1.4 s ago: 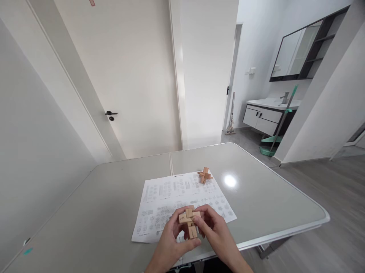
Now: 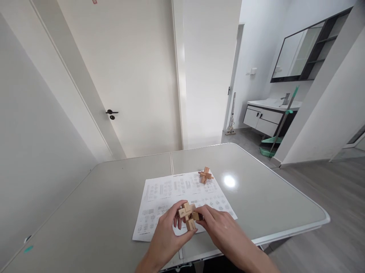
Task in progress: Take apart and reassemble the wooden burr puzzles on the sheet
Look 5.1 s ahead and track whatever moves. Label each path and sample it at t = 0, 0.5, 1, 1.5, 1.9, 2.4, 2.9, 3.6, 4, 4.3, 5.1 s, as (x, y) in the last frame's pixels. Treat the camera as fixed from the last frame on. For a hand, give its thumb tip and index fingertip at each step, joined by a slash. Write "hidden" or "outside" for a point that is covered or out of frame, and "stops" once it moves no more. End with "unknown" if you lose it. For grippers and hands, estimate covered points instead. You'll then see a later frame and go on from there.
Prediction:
light chunky wooden burr puzzle: (189, 215) (194, 221) (195, 227) (207, 201) (215, 189) stops
left hand: (193, 229)/(188, 203) (200, 239)/(199, 209) (203, 248)/(202, 214) (173, 217)/(172, 206) (144, 221)/(141, 209) (145, 219)/(140, 208) (145, 218)/(140, 208) (143, 218)/(139, 208) (141, 218)/(139, 209) (139, 220)/(138, 211) (138, 221)/(139, 212)
right hand: (201, 221)/(196, 220) (203, 226)/(197, 226) (204, 221)/(210, 237) (212, 201)/(218, 216) (218, 190)/(223, 202) (215, 207)/(222, 218) stops

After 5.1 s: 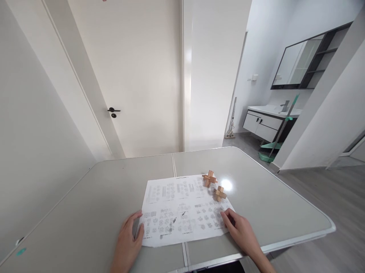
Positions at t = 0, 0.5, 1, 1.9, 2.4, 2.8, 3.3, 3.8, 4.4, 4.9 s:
darker flat-slat wooden burr puzzle: (209, 179) (209, 179) (209, 179) (209, 179) (191, 186) (182, 216) (186, 211) (189, 214) (189, 208) (190, 213)
left hand: (141, 224)/(142, 214) (141, 223)/(141, 214) (141, 224)/(141, 214) (140, 224)/(141, 215) (149, 223)/(150, 213) (186, 245)/(183, 200) (192, 232)/(186, 196) (193, 237)/(192, 204) (196, 230)/(192, 198) (194, 233)/(194, 203)
right hand: (222, 213)/(227, 224) (222, 213)/(227, 224) (221, 213)/(226, 224) (218, 182)/(219, 185) (198, 184)/(199, 189) (190, 212)/(190, 217) (194, 208)/(191, 213) (200, 212)/(199, 218) (199, 204)/(196, 200) (193, 203)/(194, 198)

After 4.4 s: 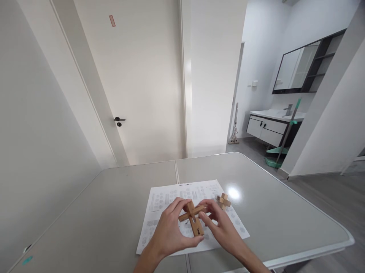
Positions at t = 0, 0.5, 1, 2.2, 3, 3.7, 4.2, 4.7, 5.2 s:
darker flat-slat wooden burr puzzle: (193, 216) (193, 221) (180, 213) (194, 218) (202, 210) (204, 216) (203, 212) (176, 200) (154, 207)
left hand: (199, 239)/(195, 205) (197, 242)/(197, 210) (187, 229)/(181, 204) (200, 243)/(192, 206) (195, 205)/(200, 216) (194, 216)/(194, 201) (204, 222)/(200, 203) (177, 208)/(176, 196) (175, 212)/(177, 200)
right hand: (202, 211)/(199, 208) (196, 210)/(197, 205) (202, 208)/(207, 199) (199, 207)/(200, 213) (210, 199)/(212, 203) (213, 211)/(213, 214) (210, 212)/(205, 216) (210, 214)/(205, 210) (224, 202)/(224, 204)

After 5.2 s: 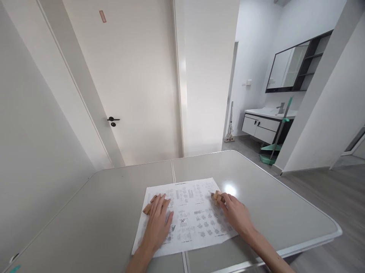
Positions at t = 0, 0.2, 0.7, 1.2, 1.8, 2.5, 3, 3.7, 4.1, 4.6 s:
light chunky wooden burr puzzle: (217, 198) (202, 208) (195, 224) (197, 224) (194, 214) (178, 204) (191, 216) (196, 218) (197, 221) (175, 214)
left hand: (171, 211)/(173, 200) (192, 223)/(187, 199) (203, 253)/(198, 209) (209, 245)/(198, 213) (200, 222)/(193, 206) (183, 203)/(184, 202) (197, 228)/(192, 207) (197, 230)/(191, 213) (208, 238)/(200, 210) (182, 225)/(180, 210)
right hand: (220, 200)/(220, 202) (209, 208)/(207, 211) (206, 226)/(200, 226) (200, 228)/(204, 225) (200, 217)/(194, 208) (203, 218)/(199, 216) (199, 224)/(196, 215) (212, 215)/(214, 220) (208, 221)/(202, 223) (210, 219)/(208, 227)

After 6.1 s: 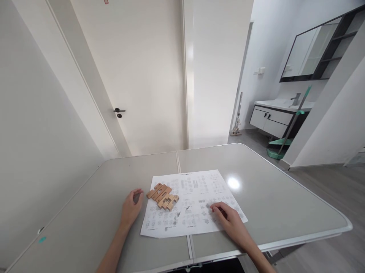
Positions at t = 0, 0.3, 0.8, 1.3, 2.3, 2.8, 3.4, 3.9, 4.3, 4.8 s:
darker flat-slat wooden burr puzzle: (159, 193) (159, 193) (159, 193) (159, 193) (159, 193) (159, 193) (163, 191) (165, 189) (164, 188) (197, 184)
left hand: (142, 194)/(141, 190) (142, 194)/(142, 191) (142, 194)/(142, 192) (142, 194)/(142, 192) (142, 194)/(142, 192) (142, 194)/(142, 192) (162, 193)/(158, 187) (160, 188)/(158, 183) (160, 185)/(158, 181) (195, 189)/(189, 179)
right hand: (215, 207)/(212, 211) (214, 208)/(216, 215) (215, 208)/(217, 215) (218, 206)/(215, 213) (215, 208)/(214, 210) (215, 208)/(214, 210) (214, 210)/(214, 208) (214, 208)/(213, 209) (214, 208)/(214, 210) (204, 187)/(199, 182)

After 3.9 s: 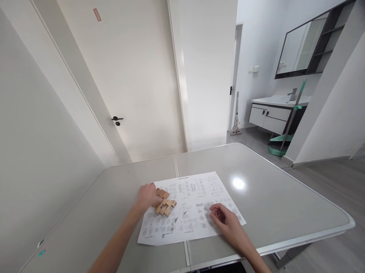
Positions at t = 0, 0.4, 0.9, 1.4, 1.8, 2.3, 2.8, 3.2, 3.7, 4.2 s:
darker flat-slat wooden burr puzzle: (161, 196) (160, 195) (189, 190) (198, 202) (202, 201) (207, 199) (216, 195) (210, 201) (206, 206) (207, 205)
darker slotted wooden puzzle piece: hidden hidden hidden (195, 194) (194, 194) (188, 194) (203, 205) (204, 211) stops
left hand: (158, 194)/(156, 189) (158, 192)/(155, 188) (190, 194)/(185, 184) (194, 193)/(193, 196) (195, 197)/(195, 198) (190, 197)/(188, 200) (195, 207)/(198, 214) (200, 211)/(201, 218) (197, 210)/(199, 216) (200, 211)/(202, 219)
right hand: (211, 213)/(210, 213) (210, 213)/(210, 214) (198, 192)/(194, 187) (201, 190)/(195, 193) (202, 189)/(198, 197) (205, 188)/(201, 192) (220, 185)/(219, 188) (211, 183)/(211, 189) (205, 185)/(213, 201) (206, 185)/(205, 194)

